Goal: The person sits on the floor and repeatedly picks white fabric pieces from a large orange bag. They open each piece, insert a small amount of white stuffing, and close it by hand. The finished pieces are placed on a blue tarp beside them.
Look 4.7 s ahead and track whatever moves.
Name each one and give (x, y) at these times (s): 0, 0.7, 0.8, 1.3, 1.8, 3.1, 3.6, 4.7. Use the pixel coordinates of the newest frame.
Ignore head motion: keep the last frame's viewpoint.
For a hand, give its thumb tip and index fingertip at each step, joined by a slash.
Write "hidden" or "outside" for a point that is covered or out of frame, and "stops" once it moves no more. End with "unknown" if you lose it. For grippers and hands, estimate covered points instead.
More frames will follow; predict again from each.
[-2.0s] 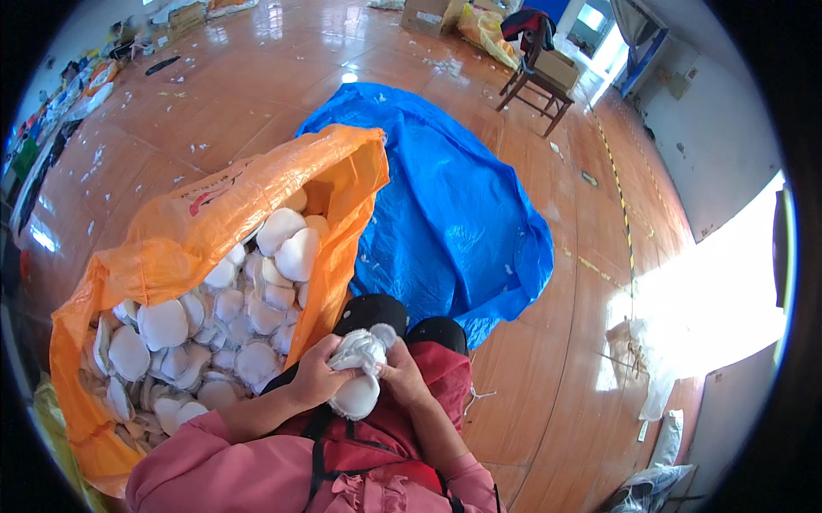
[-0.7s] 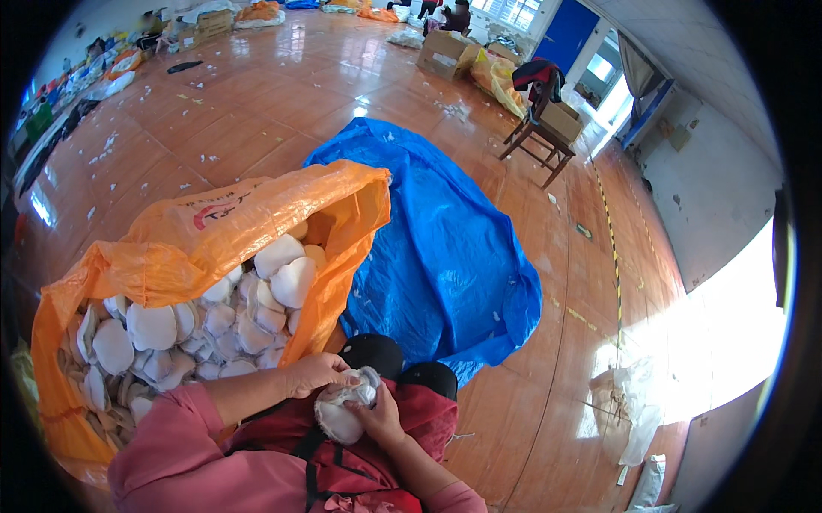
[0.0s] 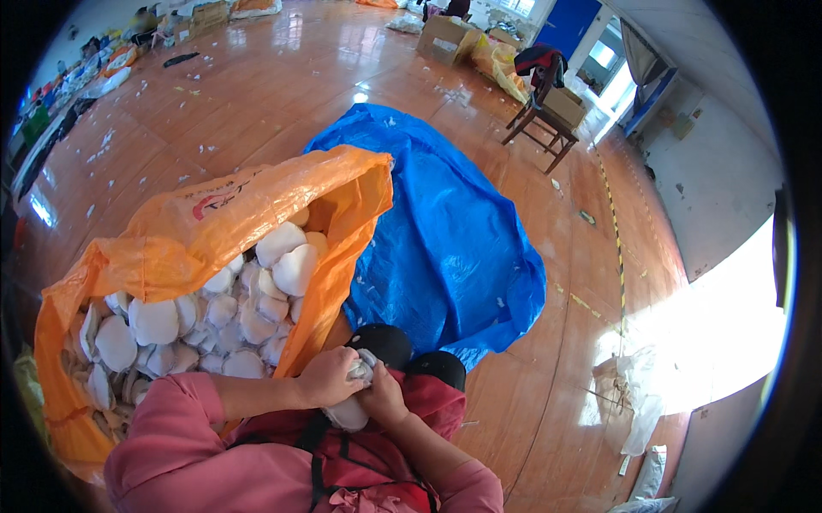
bundle of white fabric pads with clear plastic wrap: (352, 400) (344, 394) (343, 392) (343, 393) (348, 399) (368, 412) (361, 409) (351, 426)
left hand: (361, 379)/(355, 360) (338, 381)/(338, 364) (338, 381)/(338, 363) (334, 379)/(337, 365) (350, 390)/(342, 373) (347, 439)/(350, 437) (353, 436)/(355, 433) (345, 448)/(361, 401)
right hand: (353, 380)/(367, 358) (359, 399)/(362, 371) (354, 398)/(360, 370) (343, 392)/(357, 371) (345, 387)/(357, 374) (369, 418)/(373, 401) (364, 409)/(369, 405) (358, 423)/(362, 414)

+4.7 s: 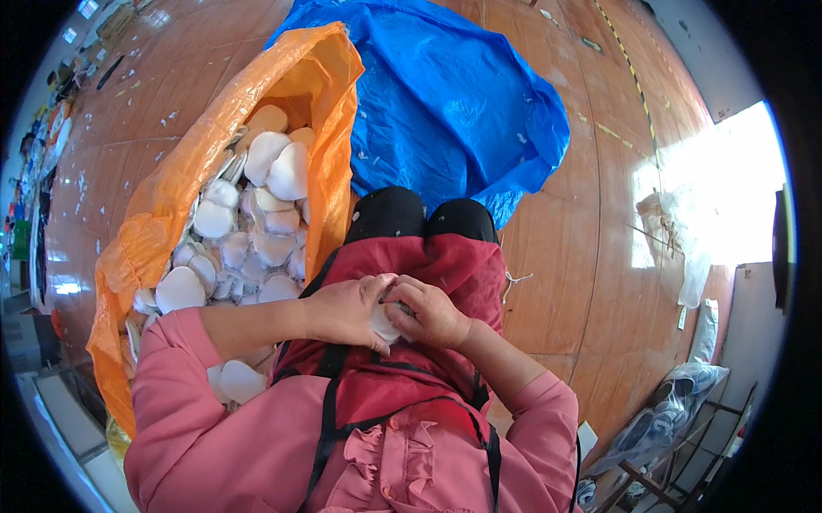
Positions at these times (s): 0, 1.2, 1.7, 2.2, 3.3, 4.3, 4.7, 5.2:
bundle of white fabric pads with clear plastic wrap: (384, 321) (375, 331) (370, 327) (364, 326) (360, 316) (372, 330) (373, 313) (372, 308)
left hand: (385, 348)/(388, 287) (384, 350)/(386, 315) (382, 334)/(379, 309) (371, 325)/(374, 301) (356, 307)/(345, 301) (354, 338)/(343, 332) (360, 314)/(354, 306) (378, 310)/(372, 286)
right hand: (390, 314)/(391, 303) (392, 308)/(385, 309) (379, 307)/(381, 296) (371, 304)/(367, 294) (376, 288)/(367, 288) (378, 291)/(368, 302) (386, 276)/(376, 284) (382, 273)/(384, 277)

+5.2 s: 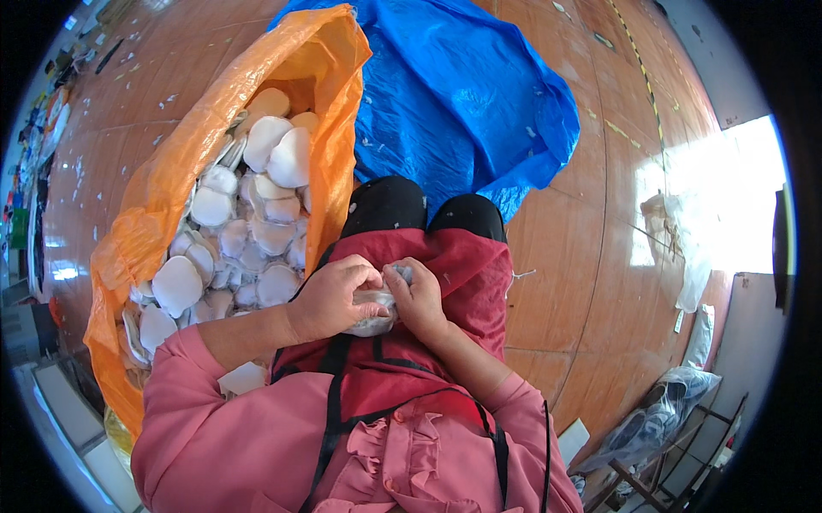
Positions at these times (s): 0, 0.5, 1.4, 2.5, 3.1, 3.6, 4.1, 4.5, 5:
bundle of white fabric pads with clear plastic wrap: (376, 307) (385, 308) (374, 300) (355, 287) (357, 287) (374, 280) (376, 306) (378, 309) (381, 314)
left hand: (383, 310)/(377, 285) (376, 317)/(381, 300) (359, 301)/(361, 279) (339, 281)/(327, 270) (340, 284)/(330, 271) (361, 295)/(351, 277) (376, 300)/(376, 275) (375, 291)/(378, 279) (370, 314)/(373, 288)
right hand: (387, 270)/(389, 273) (387, 273)/(383, 277) (383, 301)/(376, 267) (376, 280)/(371, 264) (362, 288)/(364, 269) (369, 277)/(378, 252) (374, 303)/(376, 289) (379, 306)/(380, 286) (376, 324)/(374, 289)

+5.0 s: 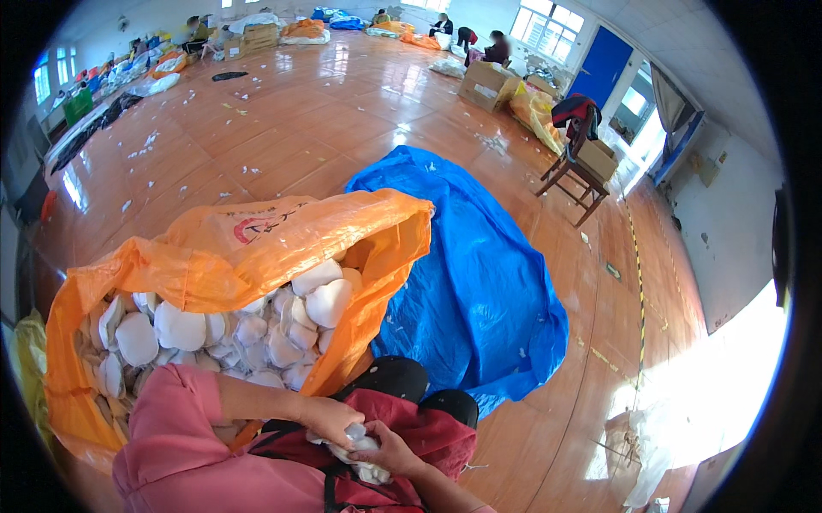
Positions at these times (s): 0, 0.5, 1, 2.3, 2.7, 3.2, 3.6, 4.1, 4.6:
bundle of white fabric pads with clear plastic wrap: (356, 451) (355, 461) (350, 464) (376, 421) (385, 405) (389, 401) stops
left hand: (349, 447)/(357, 430) (343, 469)/(345, 454) (340, 458)/(341, 455) (382, 400)/(381, 391) (397, 376)/(395, 371) (402, 371)/(400, 366) (403, 371)/(398, 368) (402, 377)/(396, 373) (407, 367)/(396, 366)
right hand: (349, 457)/(357, 432) (354, 455)/(361, 445) (355, 458)/(364, 466) (382, 422)/(385, 399) (384, 403)/(398, 380) (387, 396)/(410, 391) (394, 388)/(409, 392) (393, 397)/(413, 406) (395, 393)/(403, 399)

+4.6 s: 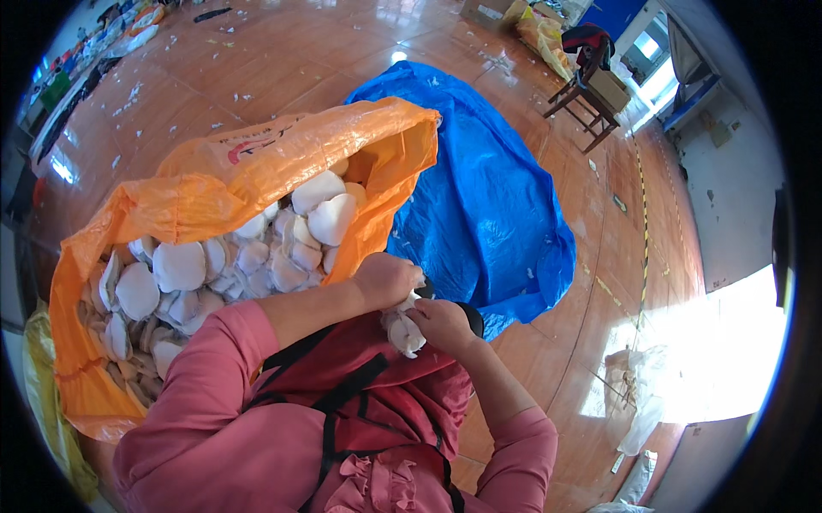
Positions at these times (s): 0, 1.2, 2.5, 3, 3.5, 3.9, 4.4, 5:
left hand: (419, 283)/(407, 282) (417, 281)/(403, 279) (413, 282)/(404, 282) (412, 283)/(404, 281) (406, 290)/(406, 283) (402, 288)/(404, 283) (402, 288)/(398, 283) (432, 277)/(429, 281)
right hand: (407, 311)/(415, 317) (406, 316)/(414, 315) (397, 302)/(407, 287) (403, 299)/(409, 291) (399, 301)/(409, 289) (400, 303)/(407, 287) (406, 304)/(408, 297) (425, 299)/(429, 296)

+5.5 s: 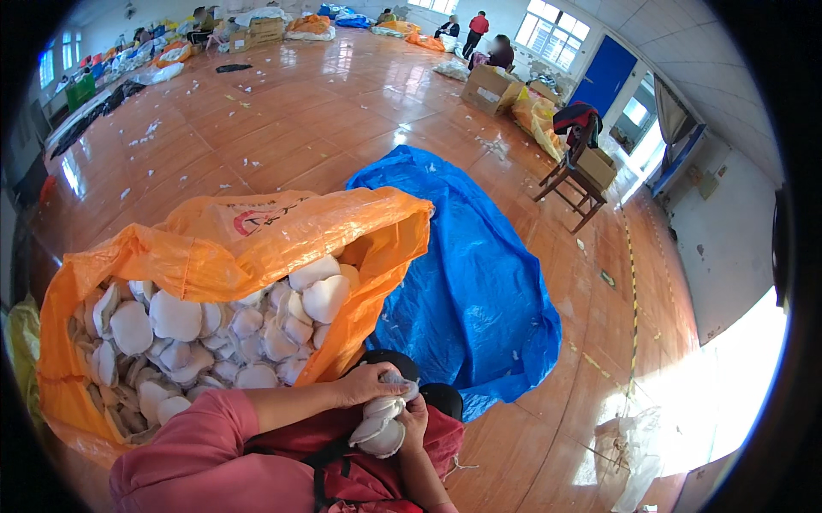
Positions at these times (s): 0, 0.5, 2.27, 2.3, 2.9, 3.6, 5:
bundle of white fabric pads with clear plastic wrap: (383, 419) (376, 430) (374, 428) (374, 427) (377, 424) (373, 423) (370, 450)
left hand: (404, 392)/(399, 381) (401, 417)/(392, 395) (400, 391)/(397, 382) (399, 390)/(396, 382) (400, 382)/(393, 379) (396, 382)/(392, 372) (369, 434)/(372, 429)
right hand: (392, 400)/(397, 392) (389, 408)/(396, 396) (375, 423)/(386, 405) (375, 423)/(386, 406) (389, 419)/(395, 394) (387, 421)/(389, 407) (385, 447)/(381, 439)

